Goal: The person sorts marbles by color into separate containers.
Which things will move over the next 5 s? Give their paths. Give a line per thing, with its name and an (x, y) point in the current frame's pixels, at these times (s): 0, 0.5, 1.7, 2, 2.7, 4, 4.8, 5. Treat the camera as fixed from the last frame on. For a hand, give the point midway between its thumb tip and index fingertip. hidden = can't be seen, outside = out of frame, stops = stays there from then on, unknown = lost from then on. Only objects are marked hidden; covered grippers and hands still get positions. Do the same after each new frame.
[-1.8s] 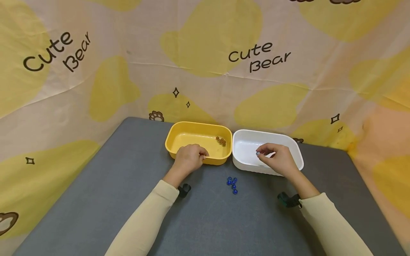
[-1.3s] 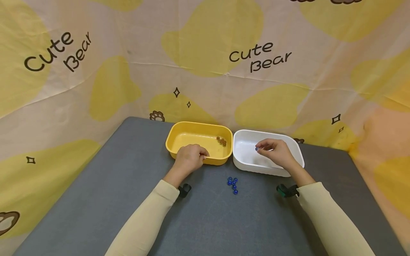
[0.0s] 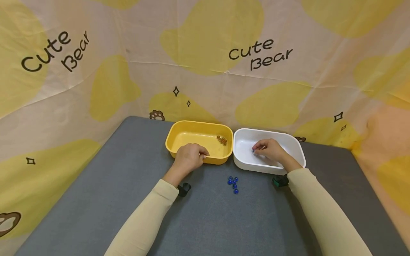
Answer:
dark blue glass marble: (236, 191) (236, 191) (236, 191) (236, 191) (236, 191) (237, 192) (239, 187) (241, 184)
right hand: (252, 152) (252, 152) (246, 167) (241, 179) (235, 192) (236, 193) (238, 188) (240, 185)

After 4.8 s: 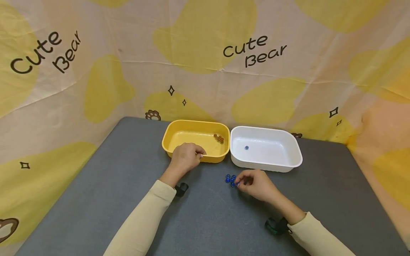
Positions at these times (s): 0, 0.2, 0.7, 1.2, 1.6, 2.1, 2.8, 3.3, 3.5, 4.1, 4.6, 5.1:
dark blue glass marble: (236, 184) (239, 181) (246, 171) (251, 159) (251, 150) (252, 145) (253, 145) (253, 146) (253, 146) (254, 147) (249, 146) (249, 146)
right hand: (236, 186) (237, 182) (244, 171) (249, 160) (251, 151) (251, 145) (252, 145) (252, 145) (252, 147) (250, 146) (250, 143) (251, 147)

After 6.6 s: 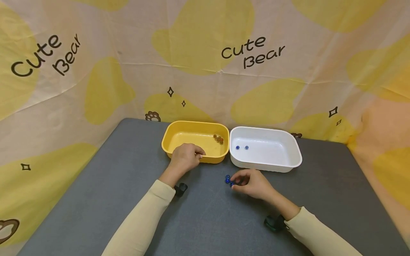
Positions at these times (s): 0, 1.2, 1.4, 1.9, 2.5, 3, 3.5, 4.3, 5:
dark blue glass marble: (231, 185) (232, 184) (232, 184) (233, 182) (239, 171) (245, 159) (251, 147) (255, 146) (256, 148)
right hand: (229, 186) (230, 187) (231, 187) (231, 184) (237, 173) (243, 161) (249, 149) (254, 146) (255, 148)

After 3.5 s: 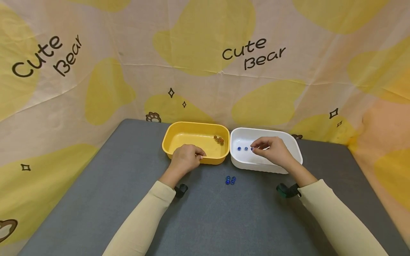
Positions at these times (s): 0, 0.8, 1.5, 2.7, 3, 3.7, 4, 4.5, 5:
dark blue glass marble: (252, 149) (256, 147) (257, 150) (258, 151) (258, 150) (278, 157) stops
right hand: (250, 150) (255, 148) (256, 150) (256, 152) (257, 150) (257, 149) (253, 152) (243, 167) (235, 181)

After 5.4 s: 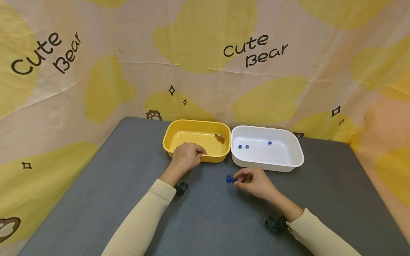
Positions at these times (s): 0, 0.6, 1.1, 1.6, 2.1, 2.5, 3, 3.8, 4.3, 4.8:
dark blue glass marble: (233, 181) (233, 180) (233, 180) (233, 181) (233, 181) (234, 178) (238, 170) (247, 158) (253, 148) (256, 141)
right hand: (232, 183) (231, 182) (231, 182) (231, 183) (232, 182) (232, 179) (235, 170) (245, 159) (251, 148) (254, 142)

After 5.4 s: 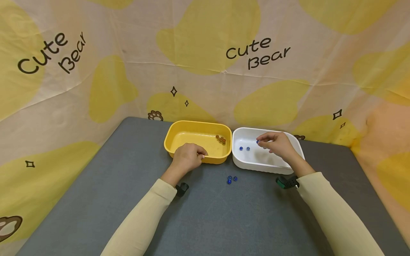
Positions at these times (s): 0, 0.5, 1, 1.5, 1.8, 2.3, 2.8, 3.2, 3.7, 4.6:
dark blue glass marble: (258, 142) (257, 144) (258, 148) stops
right hand: (256, 142) (256, 145) (256, 149) (256, 150) (256, 149) (258, 144) (259, 145) (256, 148) (248, 156) (233, 179)

